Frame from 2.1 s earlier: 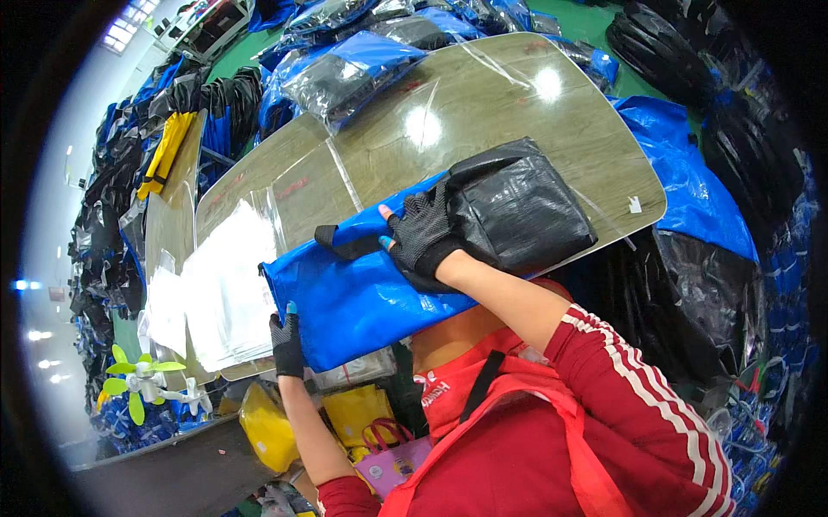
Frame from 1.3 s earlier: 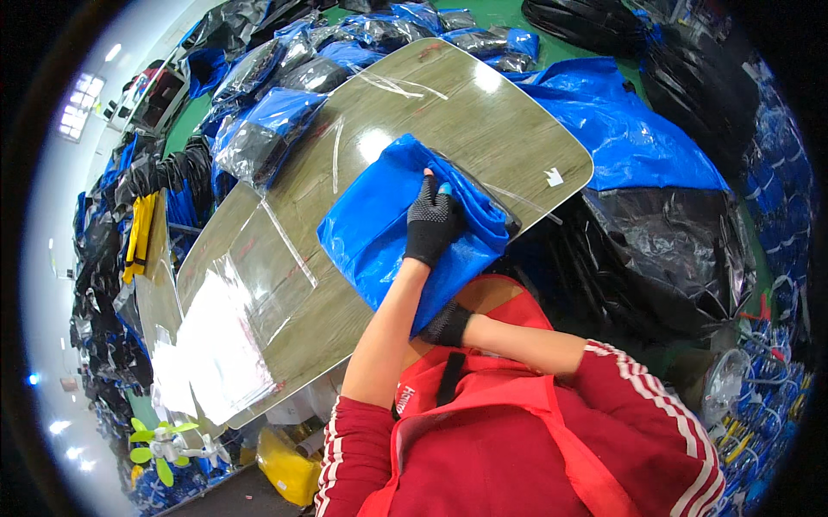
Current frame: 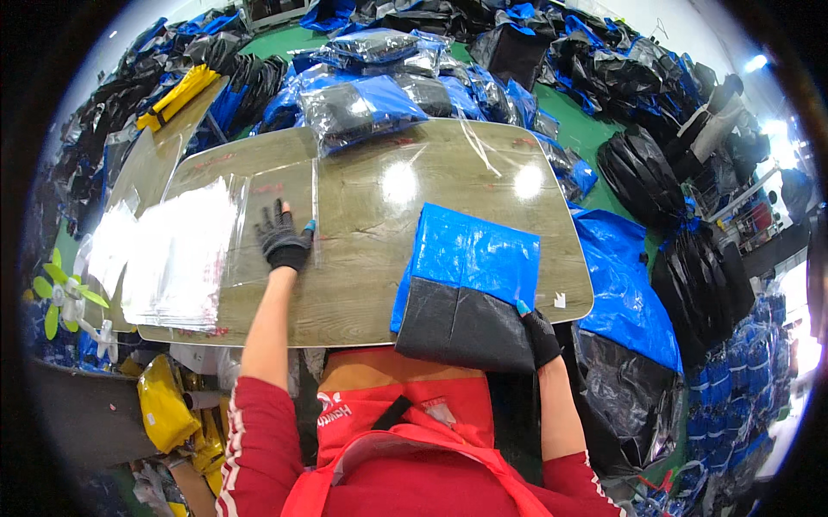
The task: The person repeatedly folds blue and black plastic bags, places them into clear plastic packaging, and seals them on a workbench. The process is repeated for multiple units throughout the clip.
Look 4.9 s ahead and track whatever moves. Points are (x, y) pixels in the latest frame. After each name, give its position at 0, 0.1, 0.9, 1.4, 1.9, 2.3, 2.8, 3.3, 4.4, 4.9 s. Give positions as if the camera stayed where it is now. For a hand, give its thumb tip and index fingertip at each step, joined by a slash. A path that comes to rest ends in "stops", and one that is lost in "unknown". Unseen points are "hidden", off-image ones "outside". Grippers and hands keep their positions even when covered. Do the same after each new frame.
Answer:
folded blue and black bag: (468, 287) (472, 290) (479, 346) (377, 370) (377, 377) (372, 378) (375, 384) (392, 390) (403, 384) (401, 385)
clear plastic packaging sleeve: (274, 222) (297, 230) (320, 260) (328, 261) (352, 257) (372, 248) (379, 273) (408, 294) (402, 345) (394, 357)
left hand: (309, 217)/(289, 199) (335, 254)/(321, 225) (362, 299)/(355, 295) (343, 291)/(341, 289) (346, 328)/(337, 300) (302, 301)/(292, 290) (325, 317)/(323, 308) (323, 365)/(334, 363) (362, 418)/(353, 394) (343, 416)/(348, 399)
right hand: (520, 299)/(512, 299) (527, 304)/(520, 295) (538, 331)/(529, 324) (437, 378)/(429, 359) (426, 285)/(420, 284) (439, 311)/(444, 319) (467, 315)/(469, 309) (462, 373)/(460, 388) (451, 425)/(444, 393) (455, 454)/(455, 397)

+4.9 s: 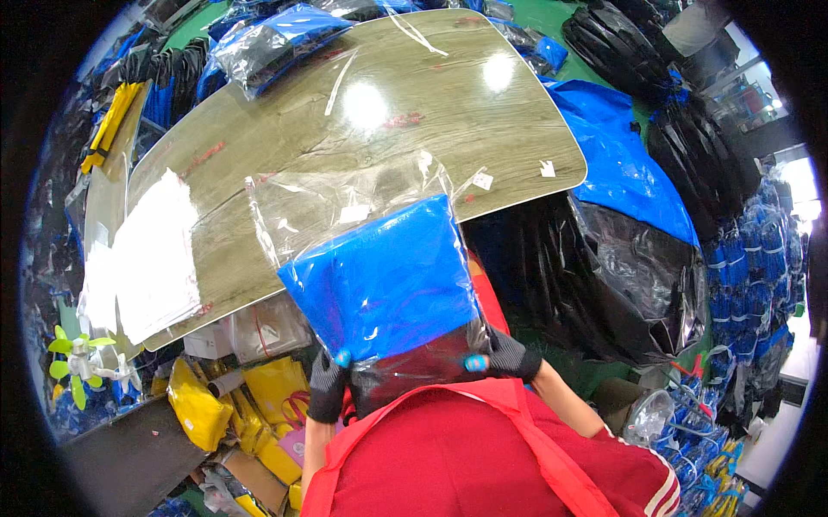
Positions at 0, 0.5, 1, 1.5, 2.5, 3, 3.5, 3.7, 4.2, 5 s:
folded blue and black bag: (392, 300) (366, 171) (370, 181) (367, 79) (339, 86) (383, 276) (383, 271) stops
clear plastic packaging sleeve: (375, 271) (350, 168) (358, 181) (349, 73) (331, 71) (372, 224) (379, 237) (375, 237) (370, 239) (374, 245)
thin adhesive backing strip: hidden hidden hidden hidden hidden hidden (399, 124) (404, 125) (442, 54) (614, 35)
left hand: (342, 351)/(346, 330) (402, 285)/(394, 282) (494, 291)/(514, 238) (471, 279)/(462, 265) (164, 100)/(185, 78) (197, 147)/(231, 146) (275, 157)/(293, 156) (286, 170)/(295, 163) (270, 170)/(291, 163) (255, 179)/(271, 178)
right hand: (465, 365)/(454, 300) (447, 223)/(464, 179) (457, 209)/(466, 174) (494, 95)/(508, 67) (471, 16)/(467, 11) (488, 48)/(486, 40) (292, 157)/(304, 151) (298, 164)/(300, 149) outside/(353, 4) (534, 9)/(540, 8)

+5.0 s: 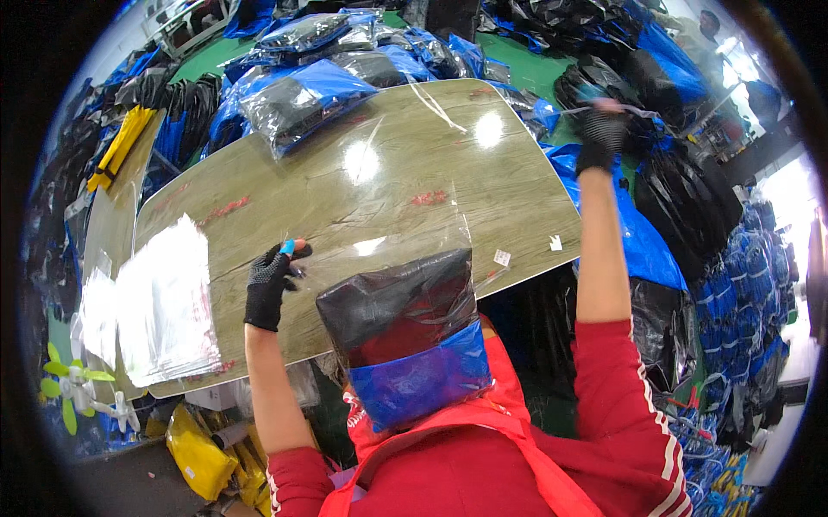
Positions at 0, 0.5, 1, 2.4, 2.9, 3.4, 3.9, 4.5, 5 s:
clear plastic packaging sleeve: (404, 317) (414, 346) (418, 341) hidden hidden hidden hidden hidden hidden
thin adhesive backing strip: (615, 110) (521, 150) (521, 150) (521, 150) (521, 150) hidden hidden hidden hidden
large blue and black bag: (649, 278) (649, 278) (649, 278) (649, 278) (635, 264) (511, 267) (434, 276) (342, 275) (342, 274)
left hand: (289, 244)/(302, 245) (311, 339)/(323, 325) (351, 319)/(333, 288) (462, 300)/(442, 268) (422, 311)/(421, 283) (243, 164)/(290, 153) (314, 331)/(303, 293) (433, 268)/(440, 222) (417, 221)/(420, 234)
right hand: (556, 98)/(559, 95) (494, 294)/(475, 291) (443, 289)/(434, 276) (593, 214)/(595, 203) (636, 214)/(626, 214) (480, 451)/(461, 435) (577, 219)/(579, 224) (492, 213)/(491, 217) (452, 221)/(462, 223)

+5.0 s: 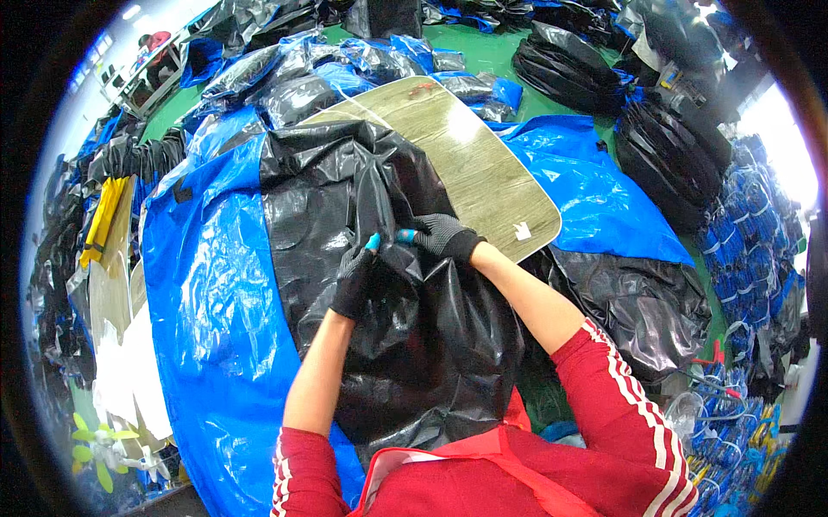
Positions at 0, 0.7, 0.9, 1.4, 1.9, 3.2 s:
large blue and black bag: (304, 310) (322, 296) (322, 294) (330, 301) (322, 267) (335, 288)
left hand: (369, 240)/(377, 252) (412, 253)/(406, 218) (427, 255)/(416, 218) (437, 265)/(430, 228) (427, 245)/(417, 204) (386, 263)/(370, 220)
right hand: (403, 234)/(419, 231) (501, 287)/(516, 295) (538, 271)/(541, 279) (500, 261)/(504, 239) (412, 84)/(412, 80) (408, 116)/(392, 92)

